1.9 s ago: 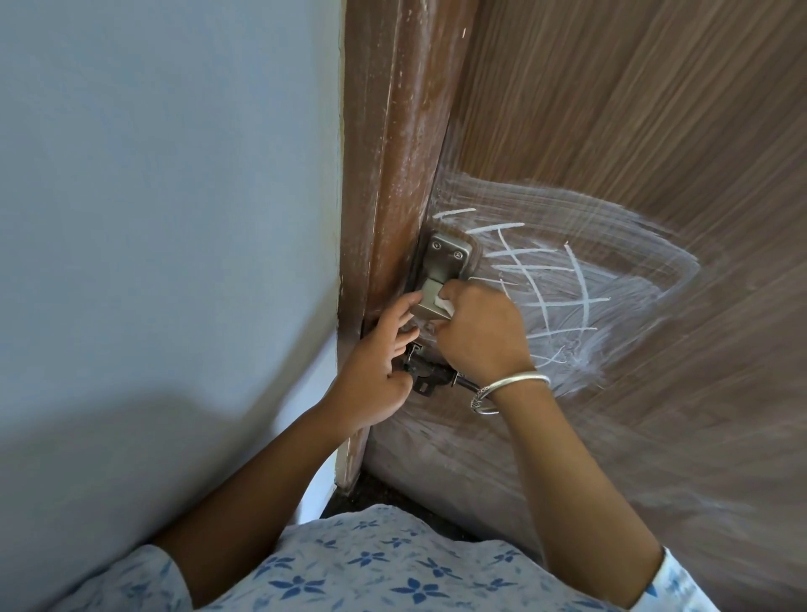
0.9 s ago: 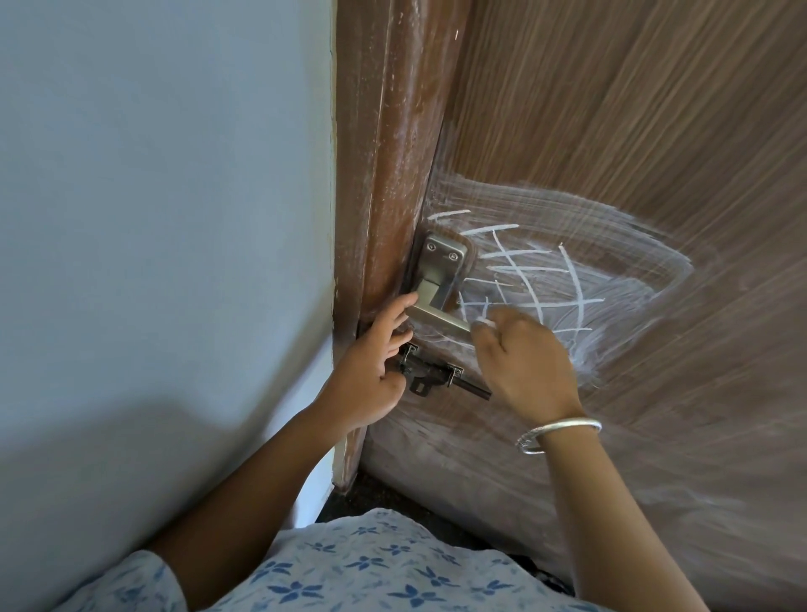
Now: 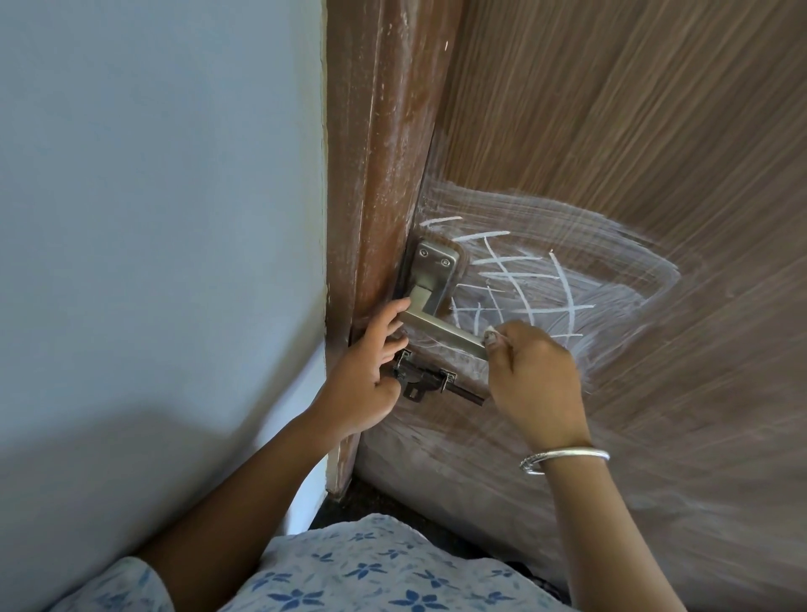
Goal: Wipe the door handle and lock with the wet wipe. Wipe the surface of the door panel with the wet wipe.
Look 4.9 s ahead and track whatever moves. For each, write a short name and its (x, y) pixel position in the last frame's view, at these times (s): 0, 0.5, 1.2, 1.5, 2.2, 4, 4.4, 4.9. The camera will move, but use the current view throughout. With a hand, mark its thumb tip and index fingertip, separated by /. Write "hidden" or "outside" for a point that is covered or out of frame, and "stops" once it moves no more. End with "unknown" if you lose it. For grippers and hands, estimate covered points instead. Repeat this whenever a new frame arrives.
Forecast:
white wet wipe: (488, 334) (473, 332) (439, 303) (424, 262) hidden (436, 170) (472, 194) (537, 216)
left hand: (393, 380)/(413, 300) (390, 379)/(413, 301) (394, 376)/(411, 298) (394, 377)/(412, 296) (398, 377)/(410, 293) (412, 357)/(426, 298) (426, 328)/(441, 314) (440, 316)/(453, 315)
right hand: (494, 333)/(496, 348) (475, 320)/(479, 331) (447, 294)/(433, 291) (452, 272)/(438, 254) (445, 267)/(429, 260) (446, 213)/(435, 215) (474, 220)/(472, 223) (541, 244)/(542, 234)

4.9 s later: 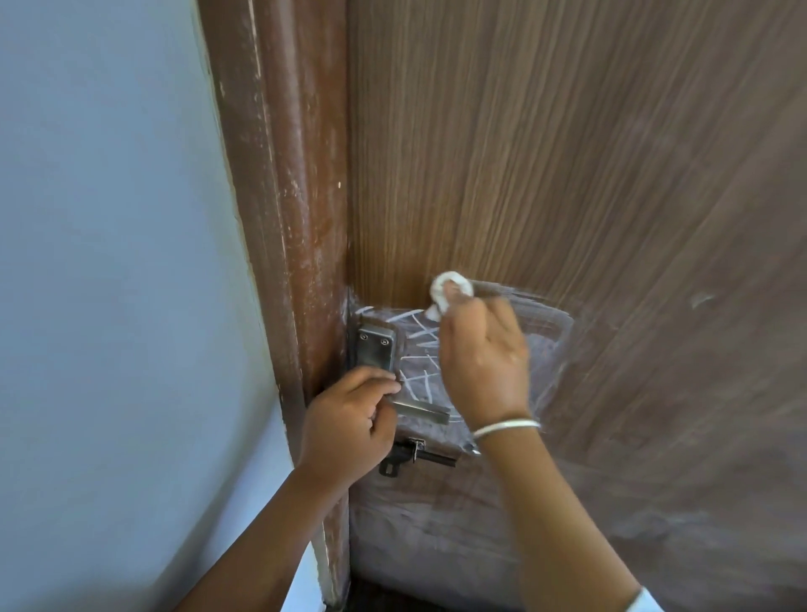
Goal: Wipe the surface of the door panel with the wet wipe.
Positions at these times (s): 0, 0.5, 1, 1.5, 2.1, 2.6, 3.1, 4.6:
white wet wipe: (449, 290) (516, 294) (582, 317) (499, 307) (461, 316) (504, 327) (497, 318) (360, 280)
left hand: (387, 392)/(400, 388) (393, 398)/(401, 394) (390, 405)/(394, 397) (392, 402)/(396, 398) (393, 396)/(395, 391) (390, 395)/(395, 392) (390, 398)/(397, 396) (380, 397)/(387, 397)
right hand: (458, 313)/(456, 304) (516, 314)/(519, 299) (585, 327)/(598, 328) (501, 322)/(497, 310) (467, 332)/(459, 323) (500, 340)/(485, 332) (498, 336)/(492, 320) (369, 308)/(357, 302)

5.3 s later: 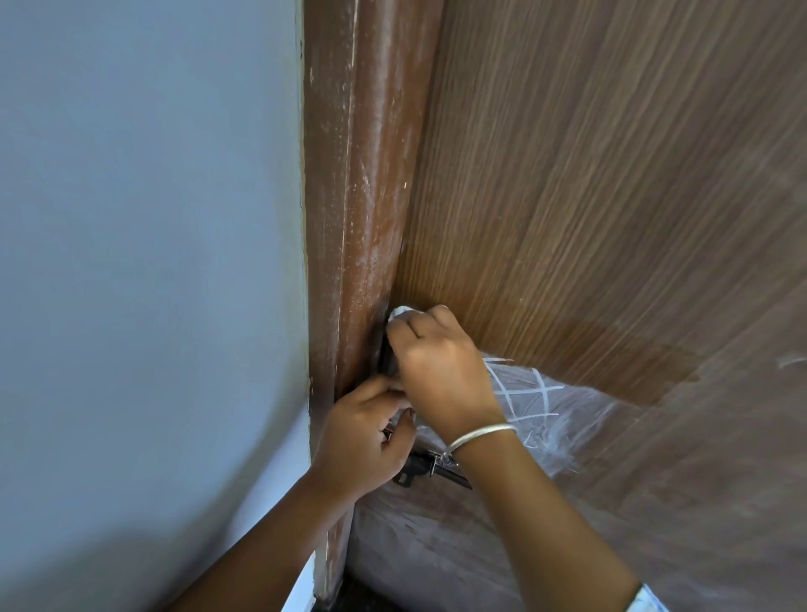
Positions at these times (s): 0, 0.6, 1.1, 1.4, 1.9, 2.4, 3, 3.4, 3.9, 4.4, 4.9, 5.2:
white wet wipe: (401, 313) (458, 345) (479, 364) (580, 394) (521, 362) (550, 408) (504, 385) (541, 403) (431, 375) (438, 378) (550, 412) (510, 398)
right hand: (421, 356)/(405, 350) (461, 372)/(453, 352) (484, 381)/(472, 376) (580, 404)/(570, 397) (515, 381)/(508, 372) (548, 429)/(545, 412) (501, 403)/(493, 393) (539, 411)/(535, 408) (455, 404)/(448, 387) (455, 406)/(450, 392) (553, 421)/(546, 410) (516, 407)/(509, 395)

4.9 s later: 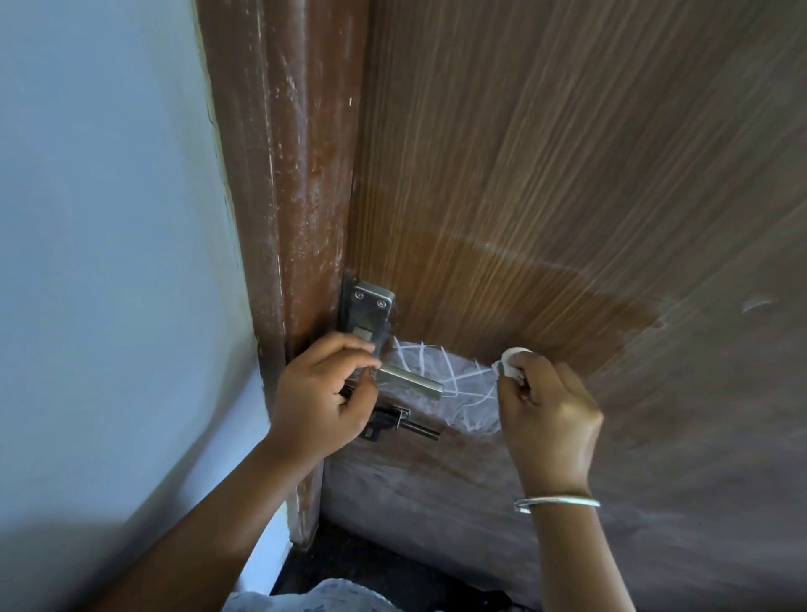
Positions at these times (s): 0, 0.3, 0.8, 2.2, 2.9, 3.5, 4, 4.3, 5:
white wet wipe: (512, 362) (472, 349) (543, 385) (413, 340) (397, 334) (407, 349) (542, 400) (542, 390) (500, 393)
right hand: (514, 371)/(508, 360) (478, 358)/(471, 346) (538, 387)/(537, 379) (391, 398)/(408, 344) (353, 398)/(377, 341) (377, 415)/(398, 359) (449, 418)/(524, 396) (457, 415)/(526, 389) (426, 429)/(482, 396)

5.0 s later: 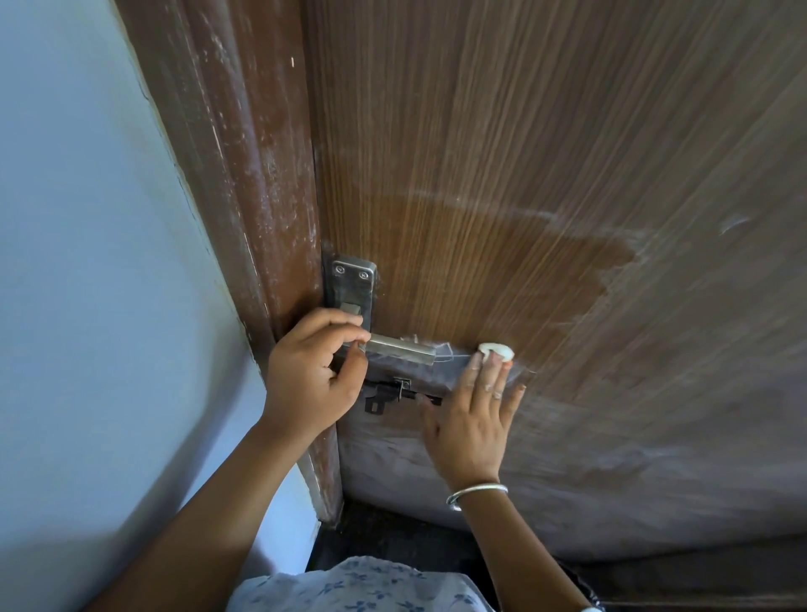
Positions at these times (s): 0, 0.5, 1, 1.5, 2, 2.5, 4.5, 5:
white wet wipe: (496, 352) (382, 330) (546, 374) (501, 358) (381, 333) (516, 375) hidden hidden
left hand: (356, 340)/(366, 333) (353, 340)/(364, 330) (356, 339)/(367, 333) (356, 340)/(367, 334) (357, 339)/(366, 332) (357, 338)/(367, 331) (391, 394)/(407, 339) (340, 355)/(372, 320)
right hand: (427, 395)/(479, 357) (356, 402)/(373, 356) (461, 401)/(532, 375) (434, 410)/(487, 364) (364, 411)/(372, 360) (450, 434)/(499, 385) unknown

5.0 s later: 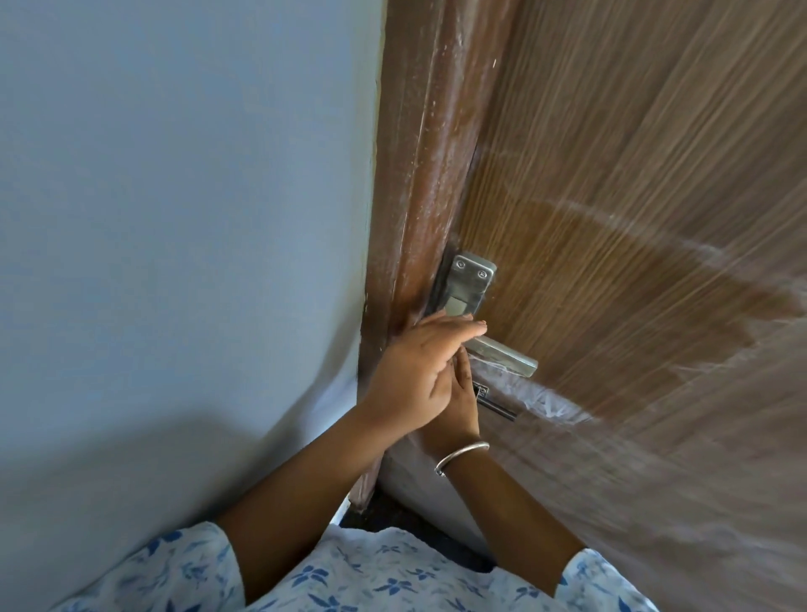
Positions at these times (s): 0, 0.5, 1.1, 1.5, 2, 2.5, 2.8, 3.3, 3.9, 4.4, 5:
white wet wipe: hidden (464, 361) (458, 351) (602, 420) (530, 384) (522, 395) (548, 410) (487, 376) (514, 396) (616, 422) (684, 220)
left hand: (442, 345)/(478, 320) (427, 330)/(463, 312) (436, 327)/(466, 312) (442, 329)/(466, 316) stops

